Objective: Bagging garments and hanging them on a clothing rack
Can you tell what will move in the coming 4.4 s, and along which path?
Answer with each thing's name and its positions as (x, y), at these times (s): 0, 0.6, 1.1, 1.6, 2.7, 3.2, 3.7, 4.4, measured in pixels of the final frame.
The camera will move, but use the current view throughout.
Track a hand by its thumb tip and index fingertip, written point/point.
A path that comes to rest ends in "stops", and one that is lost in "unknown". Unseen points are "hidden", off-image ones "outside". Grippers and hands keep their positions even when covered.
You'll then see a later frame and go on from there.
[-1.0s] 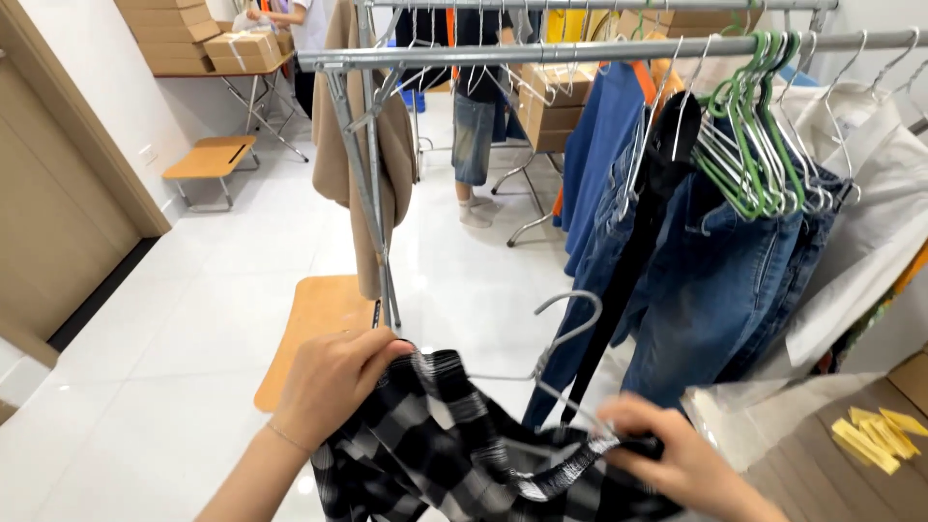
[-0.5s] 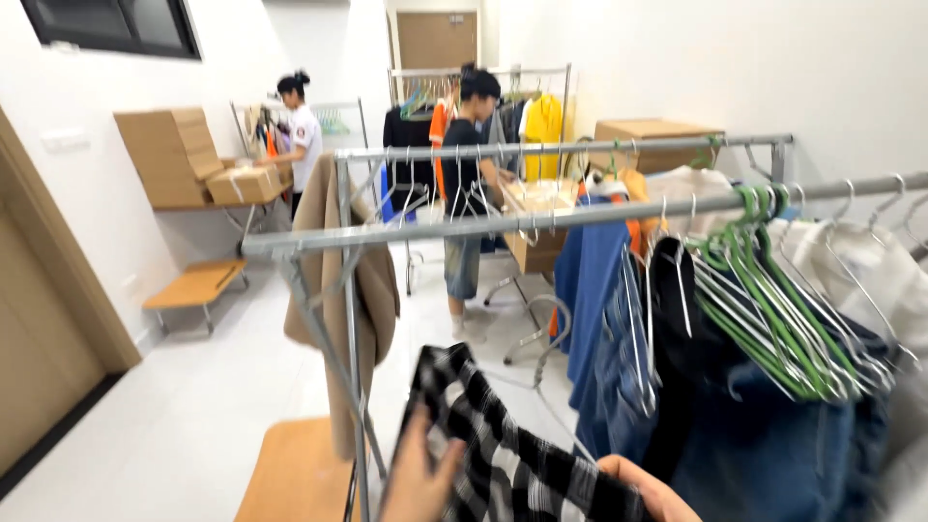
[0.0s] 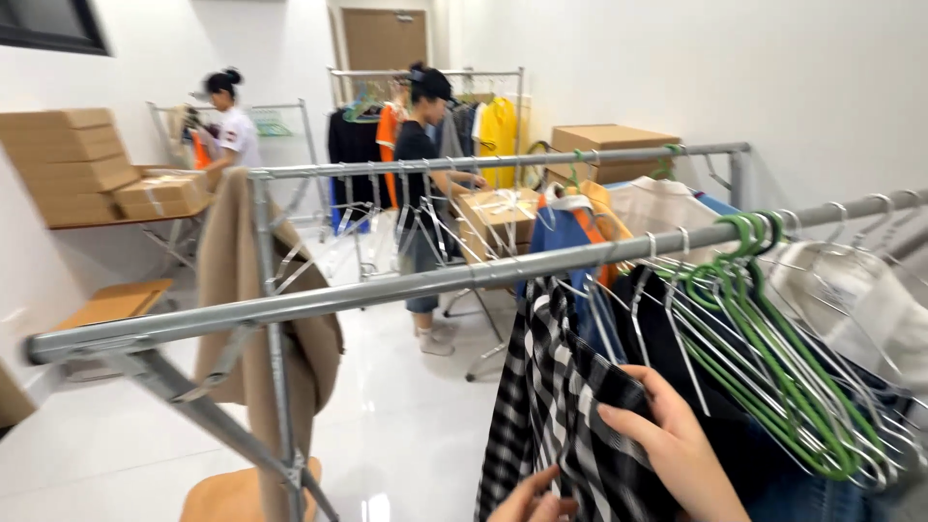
black and white checked pants: (566, 421) (588, 473) stops
left hand: (553, 490)/(559, 463) outside outside unknown
right hand: (603, 413)/(606, 381) outside unknown

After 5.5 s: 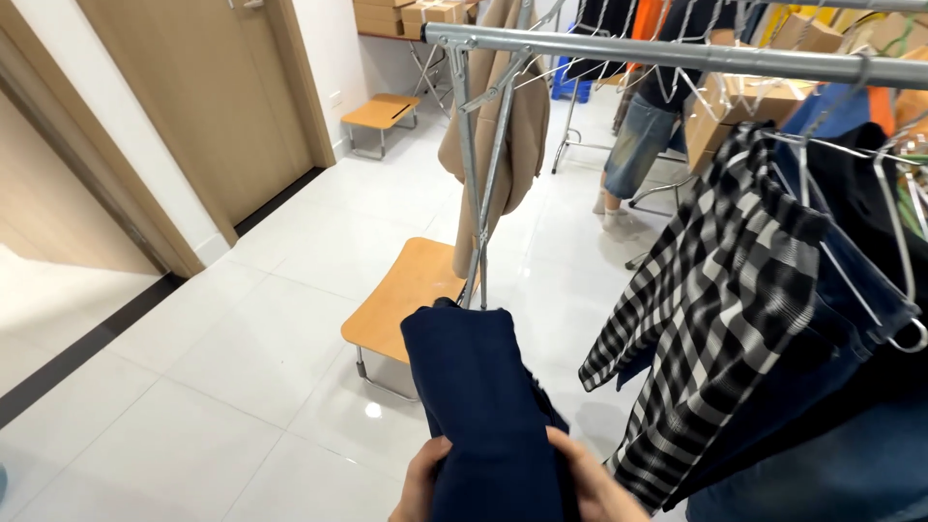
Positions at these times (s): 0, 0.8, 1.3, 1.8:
navy garment with white stripes: (481, 413) (495, 351) (541, 316) (489, 389)
left hand: (452, 436)/(485, 422) (527, 444)/(466, 410) (469, 439)/(472, 429) (467, 263)/(485, 275)
right hand: (539, 425)/(514, 435) (509, 281)/(498, 290) (605, 213)/(585, 216) outside/(501, 501)

